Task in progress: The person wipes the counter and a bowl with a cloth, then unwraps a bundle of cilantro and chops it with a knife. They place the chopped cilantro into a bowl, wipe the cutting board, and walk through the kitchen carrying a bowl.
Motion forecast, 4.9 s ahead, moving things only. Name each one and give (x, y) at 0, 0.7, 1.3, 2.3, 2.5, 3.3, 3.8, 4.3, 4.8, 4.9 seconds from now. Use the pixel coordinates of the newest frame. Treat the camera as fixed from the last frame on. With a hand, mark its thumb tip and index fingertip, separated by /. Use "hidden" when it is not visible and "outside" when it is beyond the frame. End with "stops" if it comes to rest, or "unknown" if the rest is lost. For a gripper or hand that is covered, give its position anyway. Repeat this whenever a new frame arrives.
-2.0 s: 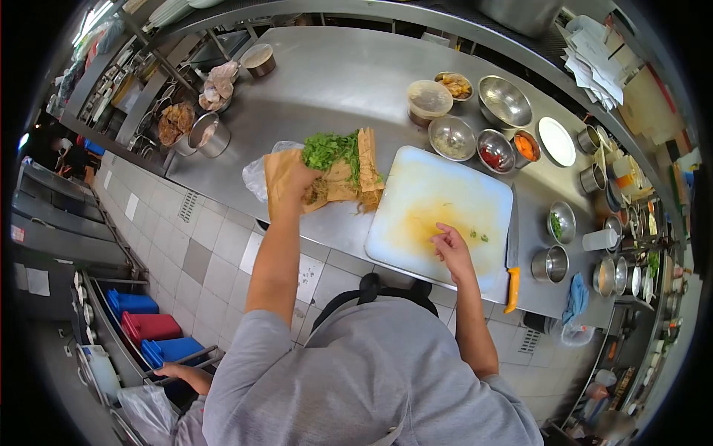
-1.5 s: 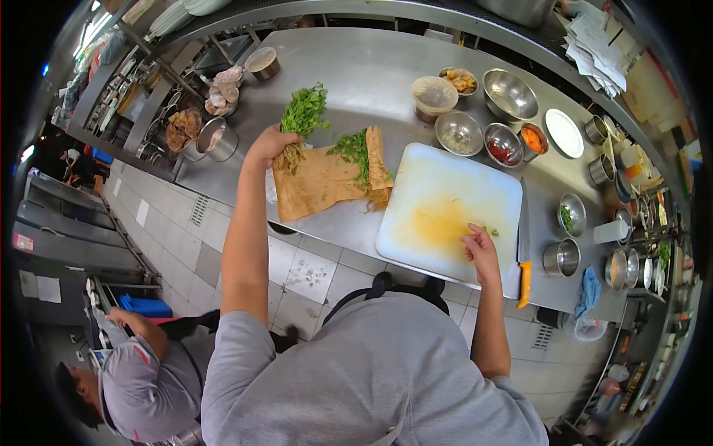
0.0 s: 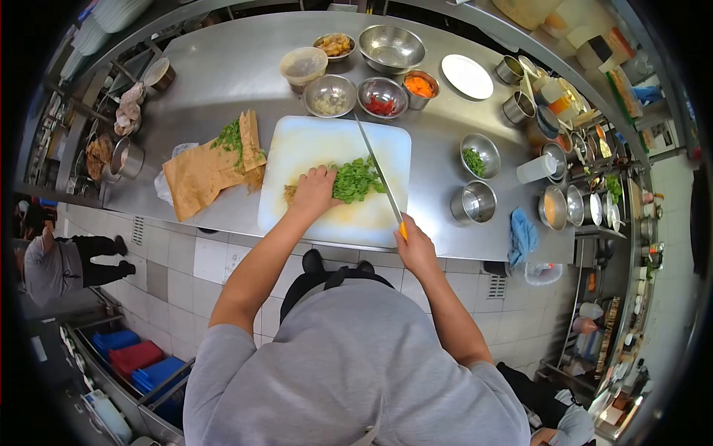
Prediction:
cilantro bunch with roots: (339, 184) (333, 186) (326, 187) (322, 189) stops
knife with orange handle: (383, 182) (385, 184) (372, 201) (367, 203) (361, 198) (365, 210) (354, 180) (361, 211) (349, 180) (348, 192)
left hand: (339, 203)/(333, 171) (335, 203)/(329, 175) (348, 200)/(339, 176) (342, 201)/(332, 178) (341, 201)/(332, 178) (335, 203)/(326, 184) (329, 206)/(320, 182) (333, 202)/(325, 185) (327, 207)/(315, 182) (327, 207)/(315, 185)
right hand: (398, 232)/(404, 213) (396, 235)/(403, 220) (388, 245)/(396, 235) (388, 251)/(397, 245) (378, 243)/(387, 236) (389, 262)/(397, 253) (370, 228)/(379, 220) (387, 265)/(396, 255) (367, 232)/(378, 226) (371, 244)/(381, 239)

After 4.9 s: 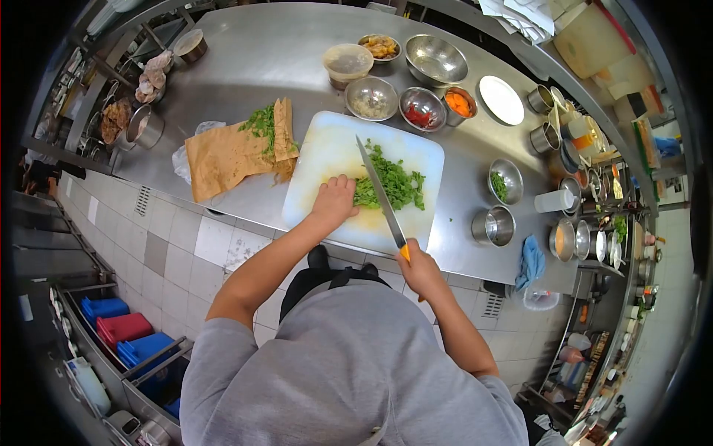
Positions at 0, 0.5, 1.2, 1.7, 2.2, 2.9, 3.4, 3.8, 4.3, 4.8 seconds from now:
cilantro bunch with roots: (350, 194) (350, 196) (310, 176) (368, 218) (529, 332) hidden hidden hidden hidden hidden
knife with orange handle: (384, 201) (378, 214) (452, 224) (457, 211) stops
chopped cilantro: (399, 182) (399, 182) (399, 182) (399, 182) (399, 182) (399, 182) (399, 182) (383, 183) (384, 169) (379, 175)
left hand: (356, 210)/(348, 187) (356, 209)/(351, 189) (314, 178)/(318, 169) (367, 217)/(382, 213) (536, 330)/(530, 334) (474, 323)/(469, 323) (368, 296)/(371, 287) (347, 198)/(361, 175) (372, 162)/(380, 149) (373, 151)/(381, 140)
right hand: (400, 255)/(409, 251) (393, 261)/(403, 255) (439, 251)/(451, 248) (468, 271)/(475, 266) (445, 371)/(445, 369) (432, 390)/(429, 391) (481, 307)/(480, 302) (395, 209)/(413, 170) (389, 172)/(394, 152) (393, 158)/(395, 141)

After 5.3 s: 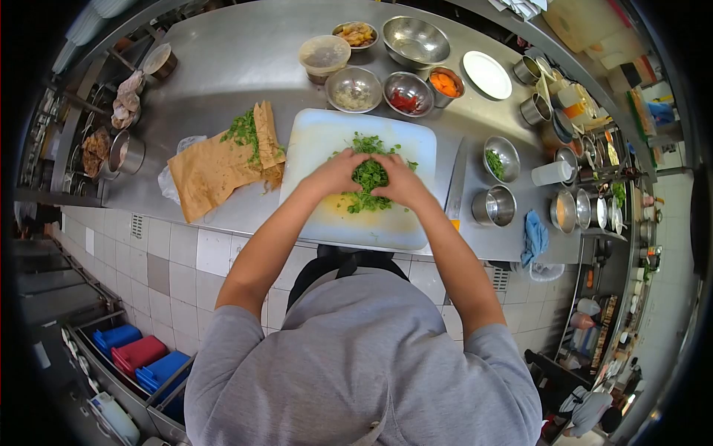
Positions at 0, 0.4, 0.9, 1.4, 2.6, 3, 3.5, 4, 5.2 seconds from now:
left hand: (357, 181)/(367, 158) (362, 157)/(363, 148) (358, 165)/(364, 151) (356, 175)/(353, 172) (342, 167)/(345, 158) (335, 167)/(336, 162) (353, 181)/(354, 161) (387, 162)/(380, 144) (346, 202)/(352, 164)
right hand: (378, 184)/(375, 159) (395, 160)/(392, 148) (402, 162)/(400, 148) (375, 181)/(373, 173) (424, 187)/(418, 184) (555, 254)/(552, 252) (576, 245)/(574, 238) (404, 219)/(426, 168) (391, 208)/(388, 172)

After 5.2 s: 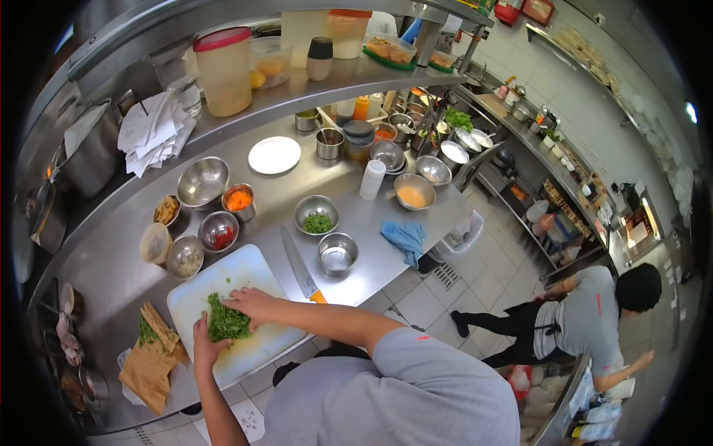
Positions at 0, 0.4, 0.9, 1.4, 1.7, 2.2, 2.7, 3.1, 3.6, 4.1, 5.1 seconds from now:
chopped cilantro: (227, 320) (223, 316) (220, 319) (238, 313) (232, 311) (231, 312) (231, 312) (231, 312) (230, 314) (223, 319) (214, 311)
left hand: (224, 342)/(207, 315) (215, 318)/(210, 308) (197, 319)/(191, 307) (222, 309)/(219, 298) (219, 322)/(214, 310) (209, 318)/(202, 307) (199, 324)/(193, 314) (204, 311)/(191, 303) (221, 329)/(209, 311) (206, 333)/(193, 316) (212, 321)/(200, 301)
right hand: (252, 325)/(227, 305) (217, 316)/(211, 305) (202, 298)/(192, 286) (234, 294)/(234, 292) (236, 293)/(237, 290) (281, 286)/(282, 284) (468, 234)/(468, 238) (350, 280)/(345, 274) (230, 322)/(222, 281) (230, 310)/(223, 298) (219, 313)/(205, 296)

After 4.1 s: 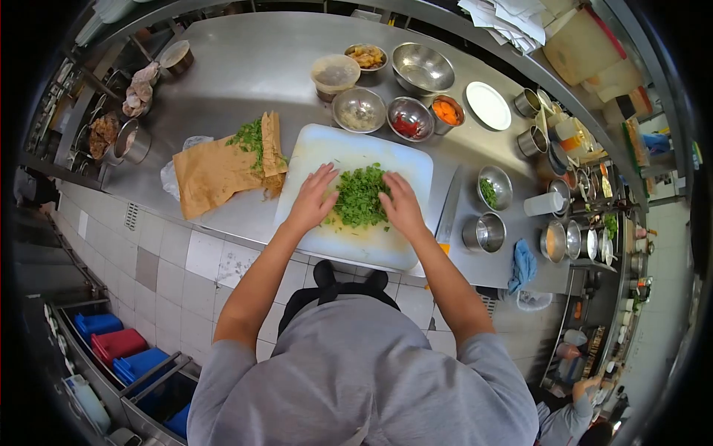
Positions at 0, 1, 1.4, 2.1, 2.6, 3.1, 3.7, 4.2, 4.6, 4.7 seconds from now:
small straight-sided steel bowl: (485, 232) (485, 232) (485, 232) (485, 232) (487, 234) (363, 141) (333, 148) (333, 148) (343, 162) (341, 163)
chopped cilantro: (360, 196) (364, 184) (369, 197) (373, 197) (382, 200) (381, 203) (354, 197) (369, 196) (348, 167) (343, 168)
left hand: (334, 195)/(335, 170) (351, 190)/(355, 163) (354, 182)/(362, 155) (363, 176)/(358, 162) (380, 189)/(382, 175) (370, 203)/(373, 188) (345, 209)/(339, 190) (334, 178)/(324, 163) (338, 189)/(330, 178) (335, 190)/(327, 178)
right hand: (378, 197)/(381, 181) (369, 191)/(369, 165) (388, 165)/(389, 146) (408, 213)/(407, 197) (486, 257)/(491, 253) (379, 168)/(380, 159) (354, 224)/(354, 173) (377, 190)/(377, 179) (340, 153)/(346, 140) (334, 149)/(343, 138)

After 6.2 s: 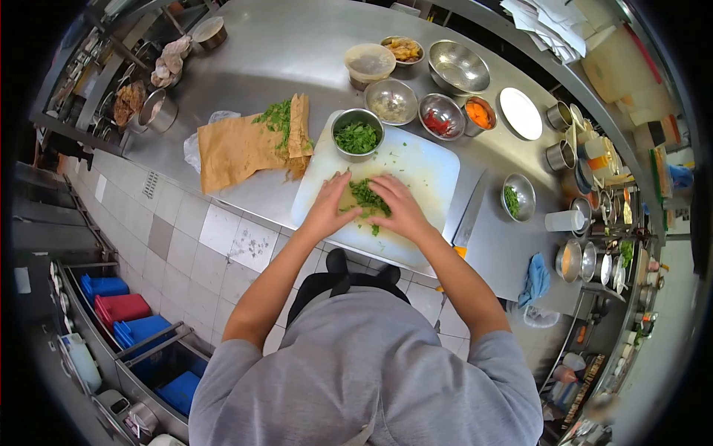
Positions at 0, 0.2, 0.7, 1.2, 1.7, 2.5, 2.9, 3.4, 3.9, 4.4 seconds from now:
left hand: (353, 208)/(348, 173) (351, 215)/(345, 186) (320, 192)/(319, 184) (323, 189)/(324, 182) (345, 207)/(339, 184) (357, 142)/(356, 140) (347, 136)/(344, 139) (287, 250)/(294, 238) (340, 177)/(329, 153) (341, 209)/(337, 180)
right hand: (370, 225)/(373, 183) (379, 246)/(394, 196) (375, 195)/(376, 190) (352, 107)/(360, 102) (419, 179)/(430, 162) (413, 202)/(423, 184) (411, 202)/(423, 183) (388, 172)/(411, 151) (402, 192)/(414, 171) (413, 210)/(418, 187)

